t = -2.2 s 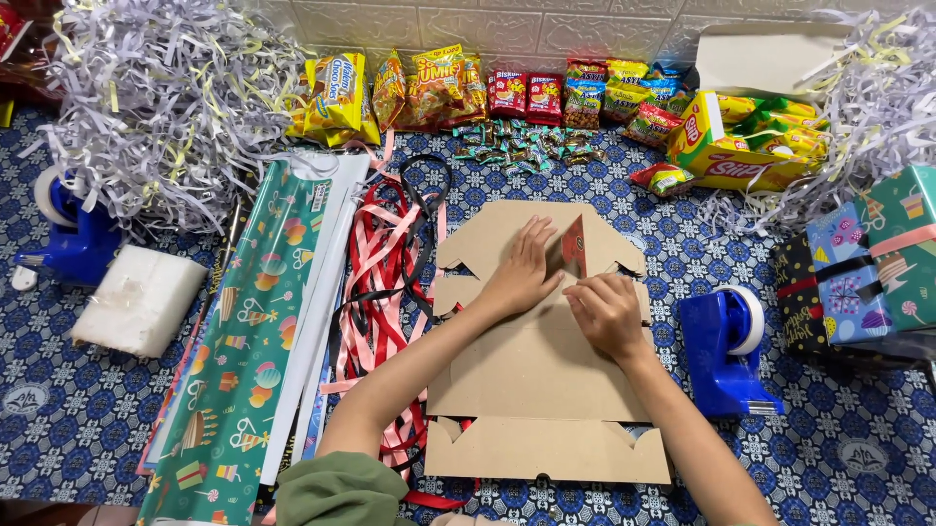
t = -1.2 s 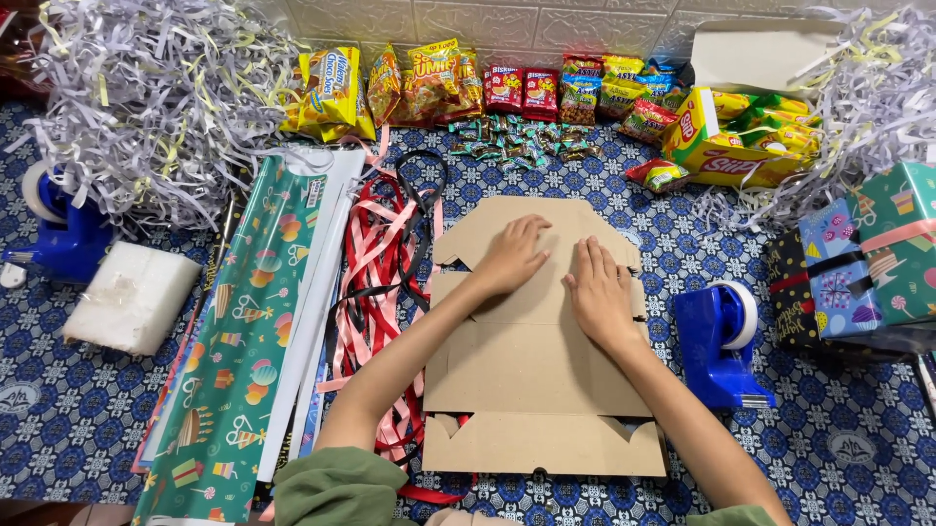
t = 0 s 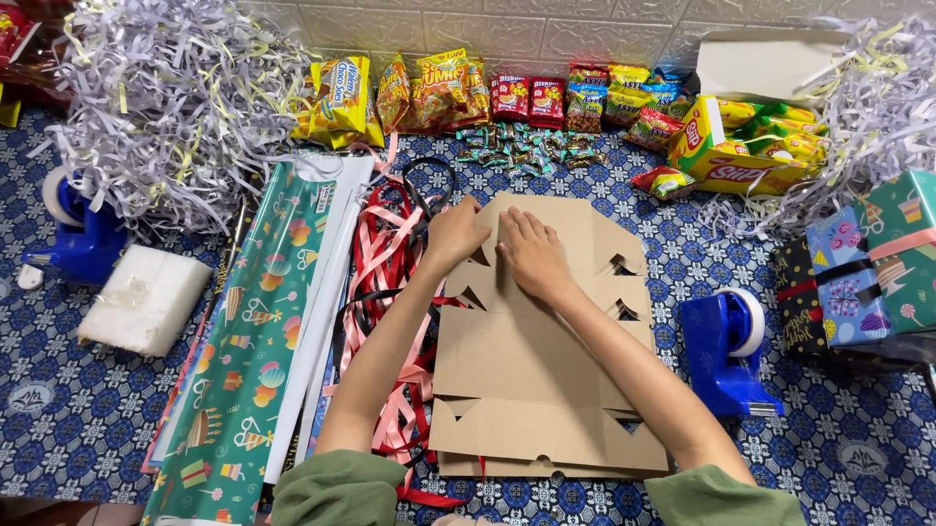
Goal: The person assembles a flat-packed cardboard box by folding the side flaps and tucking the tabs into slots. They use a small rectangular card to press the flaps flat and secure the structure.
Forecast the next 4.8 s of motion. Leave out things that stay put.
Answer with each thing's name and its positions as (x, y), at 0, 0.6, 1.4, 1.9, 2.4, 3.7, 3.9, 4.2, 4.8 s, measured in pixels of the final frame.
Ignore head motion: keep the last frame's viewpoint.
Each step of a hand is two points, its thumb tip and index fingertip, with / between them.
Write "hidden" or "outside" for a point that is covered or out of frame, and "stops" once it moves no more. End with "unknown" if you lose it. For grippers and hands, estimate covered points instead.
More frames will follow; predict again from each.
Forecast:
left hand: (493, 228)/(479, 215) (481, 225)/(488, 211) (507, 229)/(506, 224) (499, 253)/(502, 228) (499, 254)/(507, 227) (501, 255)/(505, 219) (499, 256)/(498, 222) (495, 259)/(499, 222) (511, 198)/(516, 210)
right hand: (500, 245)/(503, 216) (493, 247)/(497, 218) (517, 232)/(510, 219) (519, 236)/(511, 224) (519, 236)/(513, 227) (520, 235)/(515, 229) (519, 235)/(516, 229) (519, 234)/(515, 228) (559, 210)/(545, 196)

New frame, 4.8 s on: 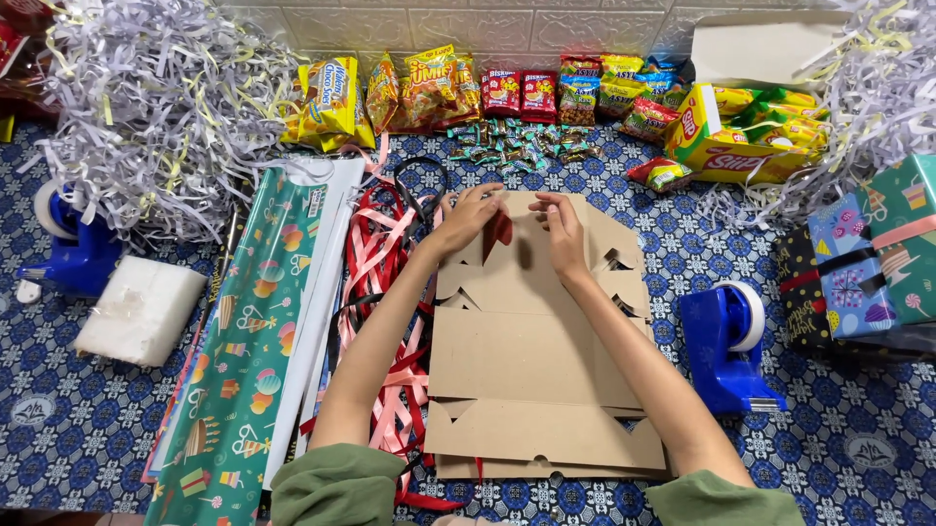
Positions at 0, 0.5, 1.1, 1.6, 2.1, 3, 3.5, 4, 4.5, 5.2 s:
left hand: (500, 198)/(508, 209) (469, 234)/(475, 217) (526, 266)/(520, 232) (520, 211)/(512, 192) (517, 204)/(508, 198) (503, 205)/(507, 211) (532, 235)/(524, 213) (517, 233)/(507, 214) (520, 233)/(498, 211) (514, 232)/(496, 212)
right hand: (550, 208)/(535, 194) (528, 221)/(520, 211) (542, 210)/(535, 193) (542, 216)/(541, 197) (552, 205)/(549, 195) (553, 214)/(552, 215) (555, 226)/(534, 213) (558, 224)/(547, 213) (567, 229)/(560, 204) (549, 216)/(554, 209)

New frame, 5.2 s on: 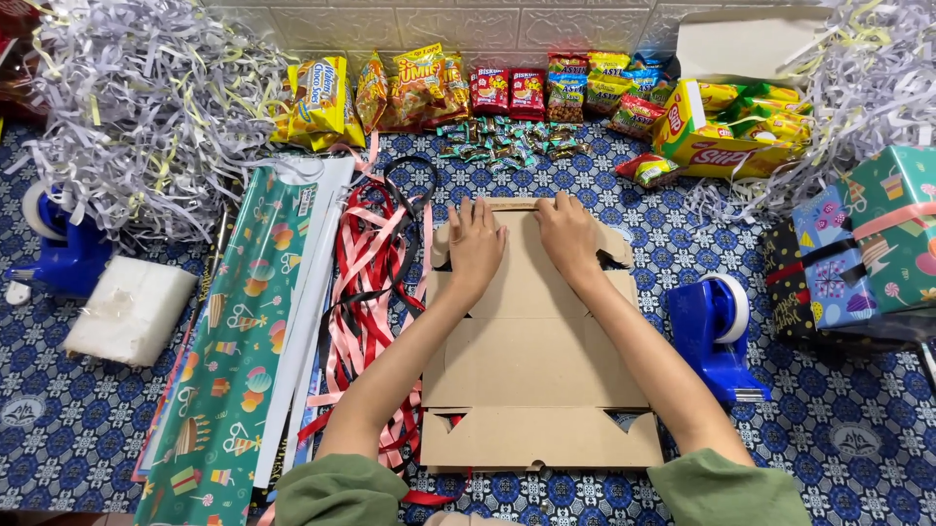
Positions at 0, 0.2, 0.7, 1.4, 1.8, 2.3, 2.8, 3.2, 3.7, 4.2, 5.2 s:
brown cardboard box blank with red patterned outside: (531, 333) (531, 332) (544, 292) (549, 301) (552, 316) (548, 320) stops
left hand: (505, 227)/(486, 208) (506, 225)/(486, 199) (562, 291)/(549, 250) (553, 289)/(543, 251) (549, 296)/(539, 256) (530, 300)/(516, 272) (466, 309)/(455, 292) (494, 266)/(486, 249) (531, 294)/(533, 255) (520, 286)/(527, 248) (521, 279)/(512, 246)
right hand: (539, 211)/(544, 204) (538, 197)/(548, 197) (544, 170)/(547, 157) (569, 205)/(561, 191) (582, 259)/(552, 239) (575, 308)/(538, 267) (551, 325)/(534, 281) (549, 326)/(532, 282) (536, 296)/(538, 262) (529, 275)/(533, 245) (549, 269)/(569, 241)

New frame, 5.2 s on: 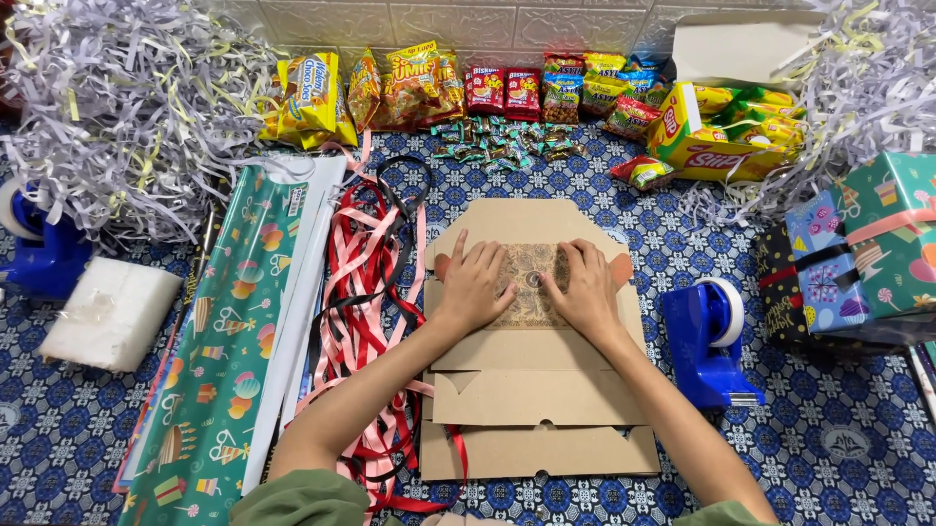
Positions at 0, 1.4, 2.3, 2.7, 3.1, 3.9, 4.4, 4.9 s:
brown cardboard box blank with red patterned outside: (538, 330) (535, 330) (518, 245) (512, 237) (512, 234) (504, 231) (499, 229) (496, 230)
left hand: (514, 285)/(505, 252) (513, 357)/(536, 285) (415, 203)/(410, 171) (395, 208)/(374, 176) (486, 272)/(490, 232) (517, 272)/(519, 260) (518, 272)/(520, 271) (517, 274)/(521, 272)
right hand: (542, 275)/(563, 247) (584, 264)/(588, 237) (554, 296)/(554, 272) (523, 349)/(514, 303) (551, 293)/(547, 284) (601, 315)/(588, 309) (553, 281)/(556, 278) (551, 279)/(557, 276)

